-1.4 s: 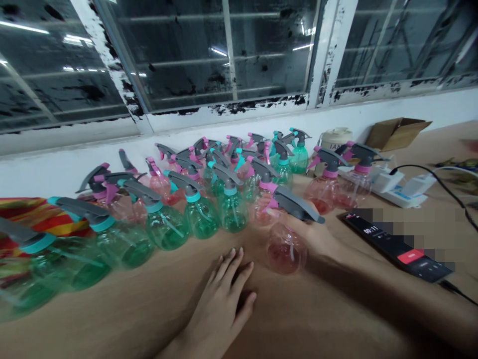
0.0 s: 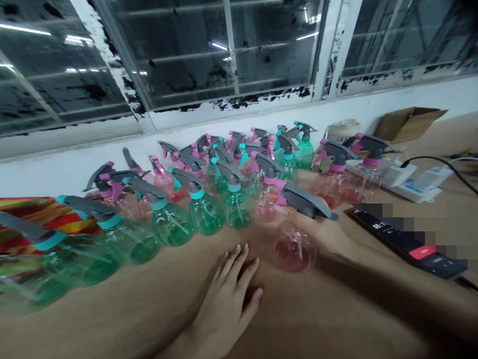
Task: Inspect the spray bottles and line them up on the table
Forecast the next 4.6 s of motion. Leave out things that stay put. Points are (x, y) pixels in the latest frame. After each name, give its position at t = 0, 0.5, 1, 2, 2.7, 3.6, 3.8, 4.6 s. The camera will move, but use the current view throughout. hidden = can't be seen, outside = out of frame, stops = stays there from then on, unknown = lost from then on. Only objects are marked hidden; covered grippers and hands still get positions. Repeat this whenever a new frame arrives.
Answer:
pink spray bottle with grey trigger head: (296, 234) (297, 234) (297, 234) (297, 234) (299, 236) (315, 222) (317, 205) (298, 185)

